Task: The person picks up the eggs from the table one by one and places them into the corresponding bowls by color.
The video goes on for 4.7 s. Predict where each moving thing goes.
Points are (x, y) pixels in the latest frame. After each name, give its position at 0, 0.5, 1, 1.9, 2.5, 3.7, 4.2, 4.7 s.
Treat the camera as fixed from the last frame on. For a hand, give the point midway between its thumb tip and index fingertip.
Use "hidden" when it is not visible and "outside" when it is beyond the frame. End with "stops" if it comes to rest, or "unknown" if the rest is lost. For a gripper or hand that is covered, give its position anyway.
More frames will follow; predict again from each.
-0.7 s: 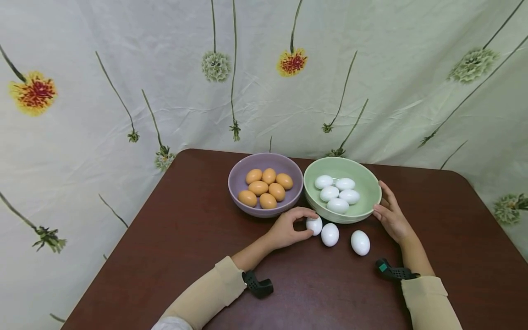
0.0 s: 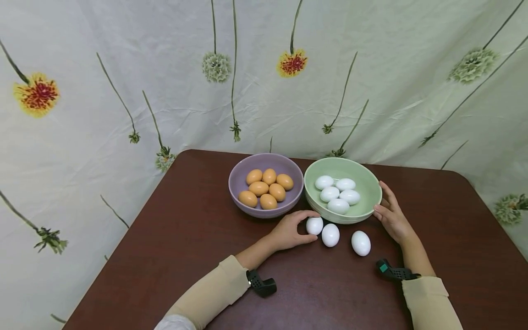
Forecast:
white egg: (314, 225) (313, 226) (314, 225) (321, 209) (329, 195) (337, 190) stops
left hand: (307, 226) (306, 226) (307, 225) (314, 210) (322, 196) (332, 190) stops

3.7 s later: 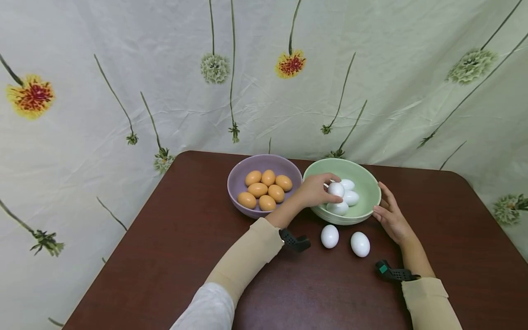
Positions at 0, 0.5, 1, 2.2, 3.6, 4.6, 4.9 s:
left hand: (331, 191) (330, 190) (330, 191) (327, 195) (324, 193) (320, 228) (324, 235)

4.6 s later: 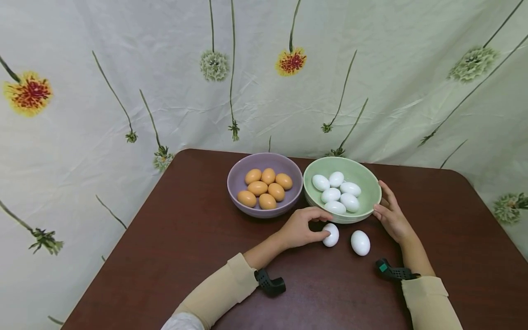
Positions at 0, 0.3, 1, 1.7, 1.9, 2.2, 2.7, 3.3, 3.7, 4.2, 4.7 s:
white egg: (330, 235) (330, 235) (330, 239) (329, 238) (329, 238) (329, 235) (328, 224) (332, 198) (330, 188) stops
left hand: (321, 226) (324, 233) (326, 241) (325, 239) (325, 239) (325, 237) (324, 226) (327, 198) (327, 185) (327, 186) (325, 190)

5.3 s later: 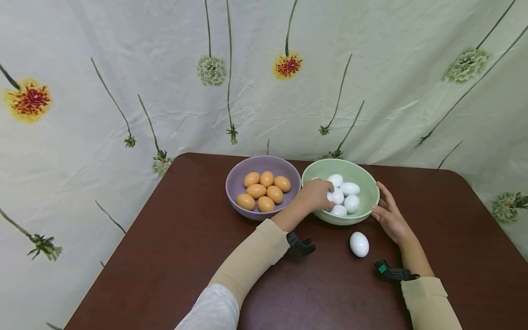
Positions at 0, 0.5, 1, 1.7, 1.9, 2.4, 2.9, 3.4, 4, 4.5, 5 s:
white egg: (330, 196) (330, 201) (329, 201) (324, 199) (323, 199) stops
left hand: (322, 198) (322, 203) (323, 203) (329, 197) (333, 201) (343, 216) (352, 228) (355, 238) (359, 245) (357, 249) (358, 250)

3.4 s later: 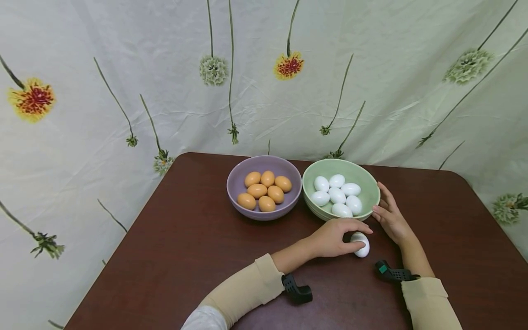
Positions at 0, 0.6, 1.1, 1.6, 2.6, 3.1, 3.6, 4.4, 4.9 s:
white egg: (360, 244) (360, 245) (360, 247) (362, 248) (361, 246) (359, 233) (349, 213) (333, 199) (334, 199)
left hand: (356, 238) (359, 245) (358, 249) (359, 250) (359, 249) (357, 236) (346, 215) (329, 200) (327, 201)

